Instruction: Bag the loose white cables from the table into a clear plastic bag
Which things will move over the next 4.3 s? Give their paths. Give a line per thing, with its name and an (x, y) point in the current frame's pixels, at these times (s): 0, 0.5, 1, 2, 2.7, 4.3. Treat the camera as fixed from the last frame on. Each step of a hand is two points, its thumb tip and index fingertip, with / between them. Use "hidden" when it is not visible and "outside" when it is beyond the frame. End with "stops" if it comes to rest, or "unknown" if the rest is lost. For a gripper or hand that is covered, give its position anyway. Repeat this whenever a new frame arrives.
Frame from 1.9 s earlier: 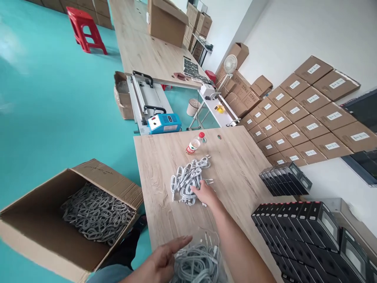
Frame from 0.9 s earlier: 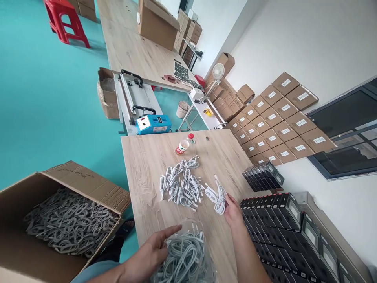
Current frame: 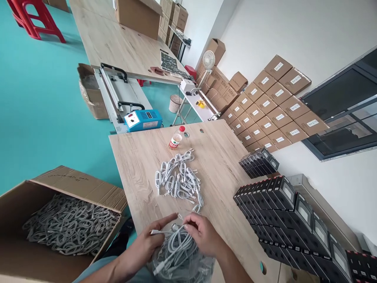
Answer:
clear plastic bag of cables: (181, 255) (179, 260) (190, 256) (181, 268) (186, 244) hidden
coiled white cable: (199, 202) (199, 202) (194, 211) hidden hidden hidden
left hand: (167, 239)/(174, 217) (157, 260)/(179, 225) outside/(186, 252) (167, 265)/(180, 225) (164, 272)/(178, 231) unknown
right hand: (184, 228)/(180, 229) (179, 244)/(171, 237) (197, 210)/(199, 198) (175, 238)/(174, 236) (196, 180)/(196, 183) (194, 179)/(191, 178)

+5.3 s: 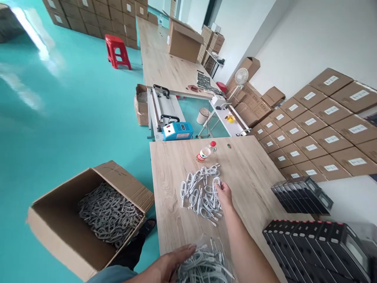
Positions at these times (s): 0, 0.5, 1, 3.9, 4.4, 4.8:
clear plastic bag of cables: (203, 263) outside outside (182, 142) (181, 141) (179, 141)
bunch of coiled white cables: (216, 191) (195, 259) hidden hidden hidden hidden
left hand: outside/(195, 249) (178, 274)/(200, 238) outside/(220, 262) (171, 135)/(182, 125) unknown
right hand: (215, 181)/(216, 182) (199, 273)/(196, 242) outside (215, 162)/(214, 162) (205, 214)/(204, 206) (202, 201)/(203, 199)

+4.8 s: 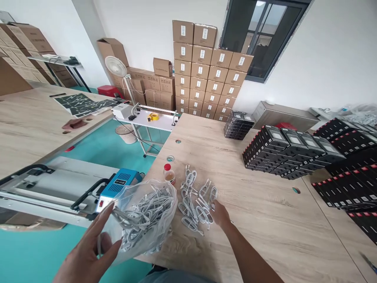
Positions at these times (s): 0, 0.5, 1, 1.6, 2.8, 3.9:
bunch of coiled white cables: (204, 212) (124, 234) hidden hidden hidden hidden
pair of coiled white cables: (209, 192) (209, 192) (206, 191) (210, 181) hidden hidden
coiled white cable: hidden hidden hidden hidden (183, 191) (191, 181)
right hand: (210, 209)/(208, 206) (153, 218)/(143, 207) (207, 180)/(209, 177) (210, 175)/(212, 174) (199, 165)/(204, 171) (188, 186)/(188, 179)

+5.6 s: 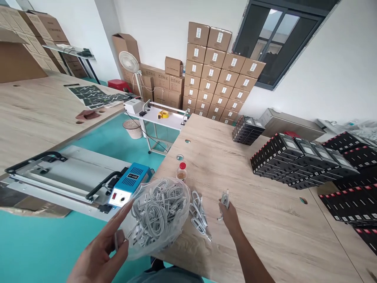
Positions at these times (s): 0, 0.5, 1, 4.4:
bunch of coiled white cables: (224, 202) (147, 222) (148, 221) hidden
bunch of coiled white cables: (197, 206) (197, 206) (211, 212) hidden
right hand: (220, 201)/(217, 200) (199, 191)/(200, 190) (211, 205)/(211, 207) (211, 202)/(215, 206)

